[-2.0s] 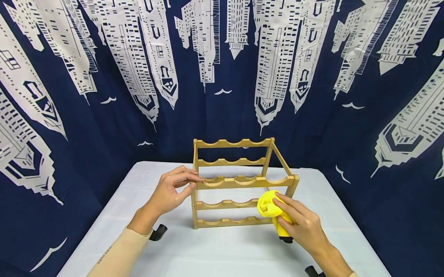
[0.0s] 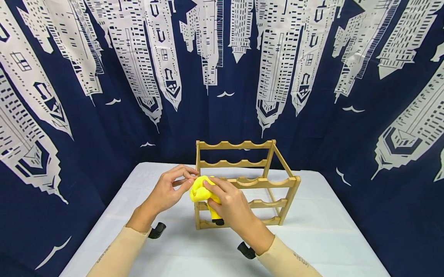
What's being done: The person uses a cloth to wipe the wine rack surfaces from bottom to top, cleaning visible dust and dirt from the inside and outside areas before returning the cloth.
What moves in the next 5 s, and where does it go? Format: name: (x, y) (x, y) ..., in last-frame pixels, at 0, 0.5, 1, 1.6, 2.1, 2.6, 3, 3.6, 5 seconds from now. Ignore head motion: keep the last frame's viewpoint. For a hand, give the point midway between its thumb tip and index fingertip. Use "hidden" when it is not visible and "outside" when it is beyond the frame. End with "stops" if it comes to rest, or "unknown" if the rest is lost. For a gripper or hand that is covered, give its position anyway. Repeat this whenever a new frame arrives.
yellow cloth with black trim: (206, 195) (218, 194) (232, 191) (250, 191) (267, 194) (278, 193) (290, 191) (317, 186) (241, 184)
right hand: (210, 192) (223, 194) (237, 185) (257, 191) (274, 185) (285, 191) (297, 186) (323, 178) (247, 186)

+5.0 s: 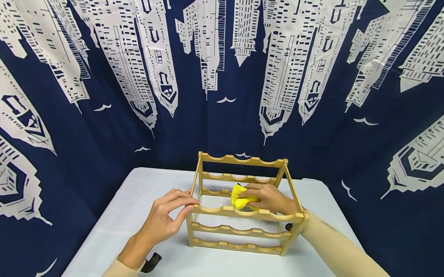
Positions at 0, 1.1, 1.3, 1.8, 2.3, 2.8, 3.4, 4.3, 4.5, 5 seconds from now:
yellow cloth with black trim: (241, 198) (213, 198) (214, 199) (222, 201) (242, 202) (249, 200) (237, 195) (231, 189) (236, 190) (257, 191)
right hand: (248, 200) (222, 198) (222, 200) (230, 202) (250, 207) (254, 203) (245, 200) (237, 187) (242, 188) (264, 189)

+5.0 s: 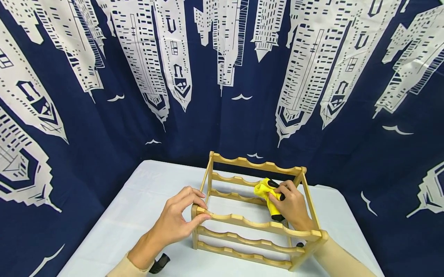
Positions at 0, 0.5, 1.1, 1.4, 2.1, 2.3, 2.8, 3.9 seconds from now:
yellow cloth with black trim: (269, 195) (262, 193) (245, 176) (242, 173) (261, 176) (265, 177) (269, 186) (298, 209)
right hand: (277, 194) (269, 193) (254, 176) (249, 172) (272, 174) (276, 176) (279, 185) (307, 209)

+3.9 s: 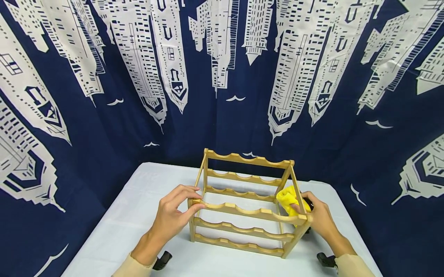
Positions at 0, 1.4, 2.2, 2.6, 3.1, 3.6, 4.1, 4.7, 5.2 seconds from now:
yellow cloth with black trim: (291, 202) (305, 207) (294, 213) (279, 219) (258, 227) (247, 228) (244, 228) (241, 234) (239, 251)
wooden wine rack: (244, 203) (235, 201) (221, 197) (218, 194) (218, 195) stops
left hand: (207, 203) (266, 211) (224, 203) (216, 199) (214, 200) (221, 208) (228, 214) stops
right hand: (299, 202) (314, 198) (303, 203) (289, 212) (271, 226) (256, 224) (252, 219) (248, 226) (240, 243)

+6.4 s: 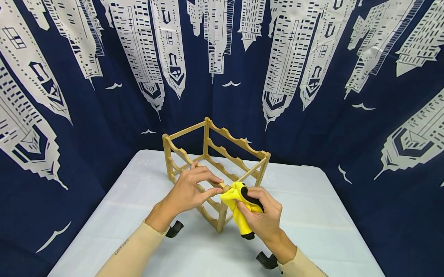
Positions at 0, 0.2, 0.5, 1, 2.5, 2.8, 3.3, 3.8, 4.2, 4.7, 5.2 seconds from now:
yellow cloth with black trim: (240, 206) (238, 211) (236, 227) (239, 233) (261, 214) (256, 216) (246, 218) (234, 215) (221, 213) (219, 225) (235, 226)
wooden wine rack: (216, 174) (216, 174) (217, 174) (217, 175) (226, 175) (232, 175) (238, 175) stops
left hand: (227, 188) (227, 188) (228, 189) (234, 191) (223, 193) (220, 192) (217, 188) (218, 187) stops
right hand: (245, 198) (242, 204) (238, 220) (237, 228) (264, 207) (259, 210) (249, 211) (237, 208) (222, 205) (217, 217) (237, 216)

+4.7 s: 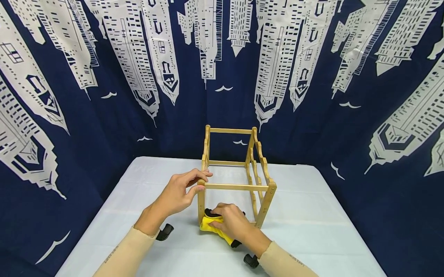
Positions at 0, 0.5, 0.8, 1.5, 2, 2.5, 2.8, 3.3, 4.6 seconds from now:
yellow cloth with black trim: (216, 226) (232, 226) (229, 225) (218, 222) (218, 226) (215, 229) (215, 228) (222, 224) (216, 199)
right hand: (215, 218) (234, 216) (229, 213) (219, 221) (219, 219) (218, 222) (218, 220) (225, 218) (223, 198)

